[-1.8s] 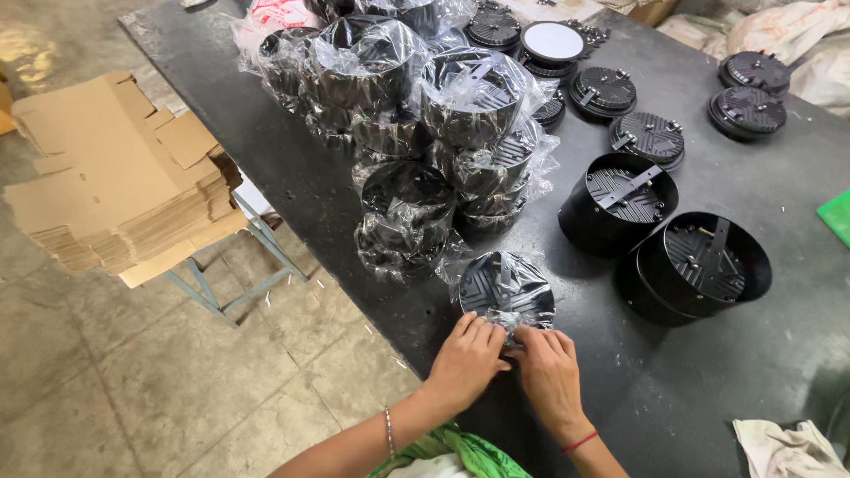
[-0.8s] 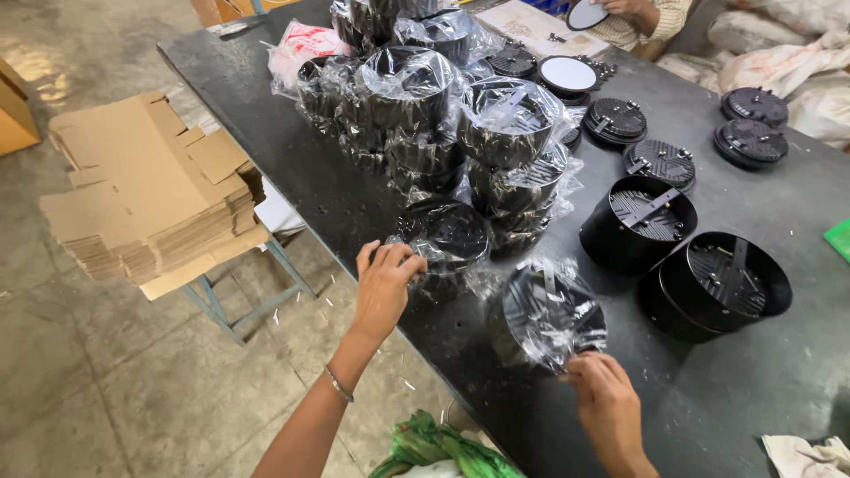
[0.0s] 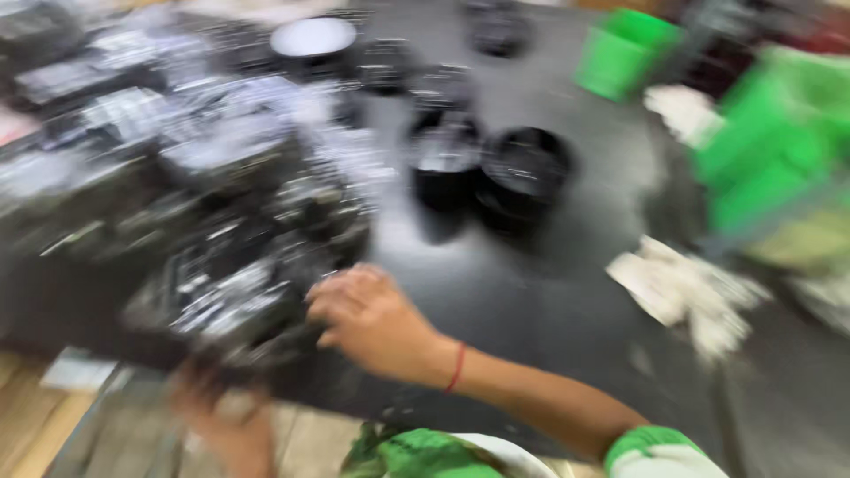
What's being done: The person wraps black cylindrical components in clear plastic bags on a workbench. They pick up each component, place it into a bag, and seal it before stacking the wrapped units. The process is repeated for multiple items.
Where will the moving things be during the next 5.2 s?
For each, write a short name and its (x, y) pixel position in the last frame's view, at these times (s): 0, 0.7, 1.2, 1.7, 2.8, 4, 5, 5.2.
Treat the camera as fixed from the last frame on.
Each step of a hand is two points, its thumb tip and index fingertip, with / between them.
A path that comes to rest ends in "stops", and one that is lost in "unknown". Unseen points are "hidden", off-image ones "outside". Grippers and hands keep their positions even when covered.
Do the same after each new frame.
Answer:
clear plastic bag: hidden (691, 303) (630, 283) (616, 279) (477, 304) (427, 314) (457, 320) (475, 312)
clear plastic bag: hidden (707, 323) (665, 314) (651, 304) (679, 296) (722, 304) stops
left hand: (253, 359)/(180, 348) (550, 334)/(541, 294) (627, 273)/(632, 243) (618, 241)/(617, 244) (409, 269)/(410, 277) (335, 298)/(341, 303) (375, 289)/(376, 295) (383, 303)/(377, 302)
right hand: (331, 343)/(323, 315) (680, 346)/(703, 331) (622, 330)/(631, 285) (641, 337)/(639, 322) (684, 283)/(690, 272) (555, 266)/(545, 272) (536, 326)/(509, 310) (532, 316)/(525, 313)

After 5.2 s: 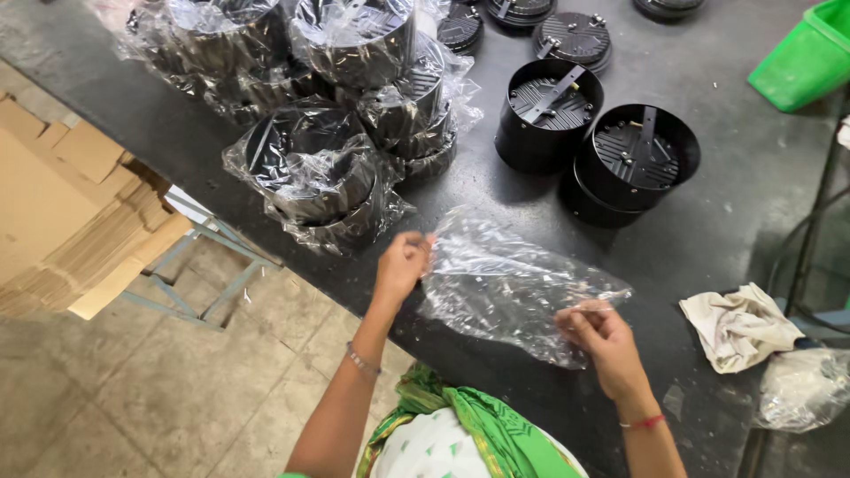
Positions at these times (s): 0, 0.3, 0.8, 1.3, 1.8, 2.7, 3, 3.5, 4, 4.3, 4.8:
clear plastic bag: (515, 288) (516, 278) (538, 335) (507, 296) (481, 276) (471, 281) (470, 276) (461, 256) (486, 254) (509, 252) (491, 252)
black cylindrical housing: (640, 157) (640, 157) (640, 157) (640, 157) (640, 157) (640, 157) (629, 155) (628, 329) (576, 354) (581, 355) (566, 333)
left hand: (431, 245)/(426, 243) (425, 269)/(432, 267) (454, 264)/(454, 259) (418, 252)/(415, 250) (477, 241)/(474, 213) (532, 298)/(507, 242) (537, 351)/(530, 292) (514, 301)/(521, 284) (531, 310)/(539, 290) (545, 320)/(559, 295) (536, 311)/(553, 284)
right hand: (572, 315)/(566, 310) (583, 307)/(579, 306) (556, 339)/(537, 297) (484, 310)/(505, 246) (518, 346)/(520, 301) (617, 240)/(618, 228) (596, 188)/(605, 175) (703, 391)/(687, 364) (592, 425)/(585, 409) (586, 412)/(577, 395) (578, 394)/(563, 371)

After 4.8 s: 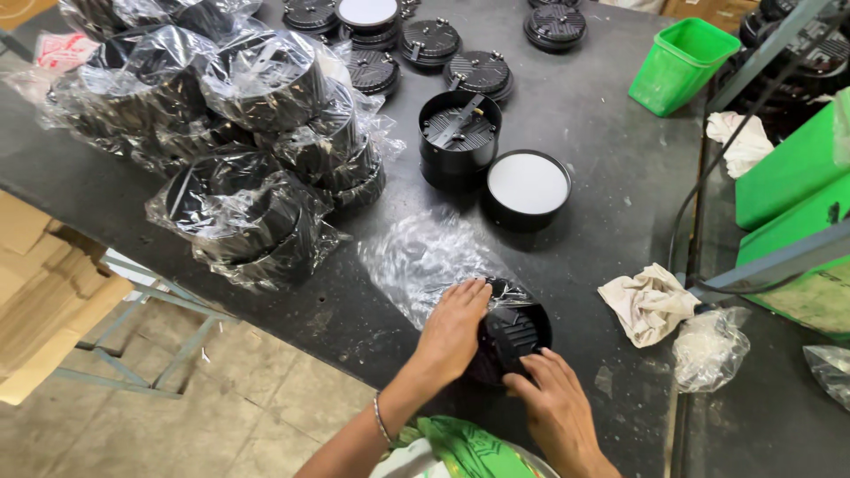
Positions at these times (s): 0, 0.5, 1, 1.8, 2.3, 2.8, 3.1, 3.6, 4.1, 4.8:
clear plastic bag: (432, 268) (471, 280) (474, 288) (480, 297) (476, 294) (464, 297) (463, 295) (470, 300) (459, 288) (455, 279)
black cylindrical housing: (505, 332) (484, 318) (466, 279) (469, 282) (467, 281) (457, 293) (452, 283) stops
left hand: (480, 317)/(492, 289) (513, 350)/(533, 318) (505, 375)/(525, 338) (462, 383)/(487, 331) (479, 356)/(479, 350) (462, 362)/(472, 352) (451, 363)/(462, 356) (447, 363)/(461, 310) (467, 332)/(477, 324) (459, 311)/(461, 309)
right hand: (530, 392)/(512, 371) (519, 382)/(511, 357) (475, 344)/(472, 314) (575, 377)/(618, 340) (508, 376)/(513, 354) (500, 346)/(494, 325) (491, 327)/(486, 308) (585, 351)/(589, 327) (528, 314)/(507, 283) (490, 322)/(483, 303)

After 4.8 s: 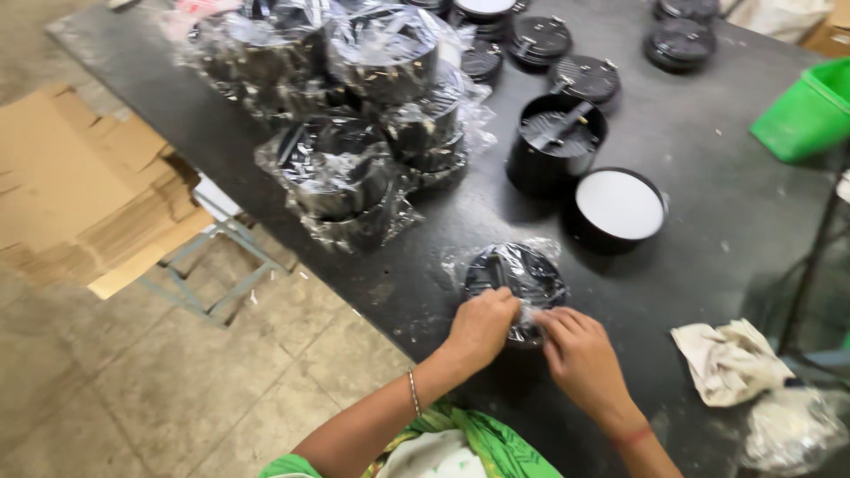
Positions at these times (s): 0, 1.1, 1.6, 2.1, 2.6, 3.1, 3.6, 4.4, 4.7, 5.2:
clear plastic bag: (513, 285) (378, 149) hidden hidden hidden (318, 124) stops
black cylindrical housing: (514, 289) (378, 149) hidden hidden hidden (317, 128) stops
clear plastic bag: (793, 432) (793, 432) (793, 432) (774, 426) (694, 432) (594, 341) (526, 326) (497, 338) (498, 336) (527, 357)
left hand: (510, 318)/(513, 316) (348, 218)/(361, 205) unknown
right hand: (541, 338)/(538, 317) (432, 238)/(440, 218) (484, 363)/(485, 351) (729, 435)/(785, 453) outside (660, 407)/(662, 410) (552, 370)/(566, 356) (526, 389)/(540, 330) (540, 378)/(559, 345) (501, 353)/(512, 306)

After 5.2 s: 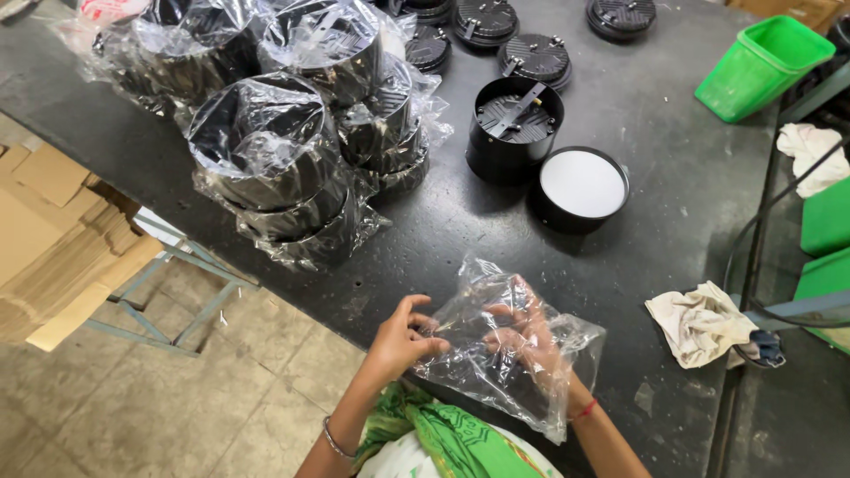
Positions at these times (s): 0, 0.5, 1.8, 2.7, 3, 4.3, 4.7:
clear plastic bag: (511, 345) (466, 308) (437, 288) (433, 287) (430, 298) hidden (444, 295)
black cylindrical housing: (582, 190) (582, 190) (582, 190) (582, 190) (582, 190) hidden (507, 271)
left hand: (450, 351)/(431, 301) (389, 275)/(380, 269) (462, 274)/(447, 232) (455, 272)/(440, 232) (448, 271)/(434, 232) unknown
right hand: (486, 344)/(491, 295) (443, 330)/(446, 275) (477, 359)/(464, 361) (498, 368)/(486, 357) (564, 309)/(560, 296) (554, 225)/(580, 198) (524, 319)/(527, 295)

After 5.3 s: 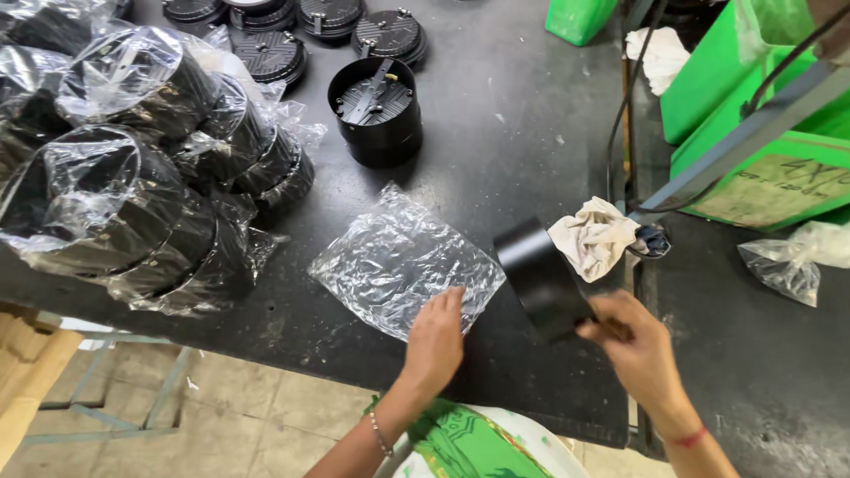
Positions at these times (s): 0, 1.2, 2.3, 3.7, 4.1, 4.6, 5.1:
clear plastic bag: (405, 266) (439, 232) (377, 236) (403, 252) (407, 263) (392, 235) (391, 233)
black cylindrical housing: (545, 280) (475, 321) (424, 257) (396, 236) stops
left hand: (451, 322)/(461, 287) (449, 309)/(448, 298) (457, 248)/(459, 243) (414, 345)/(392, 311) (384, 318)/(370, 270) (406, 264)/(405, 251) (404, 251)/(406, 248)
right hand: (579, 333)/(581, 313) (510, 379)/(482, 364) (484, 301)/(457, 287) (450, 281)/(420, 265) (498, 280)/(504, 235) (442, 244)/(443, 239) (435, 258)/(429, 246)

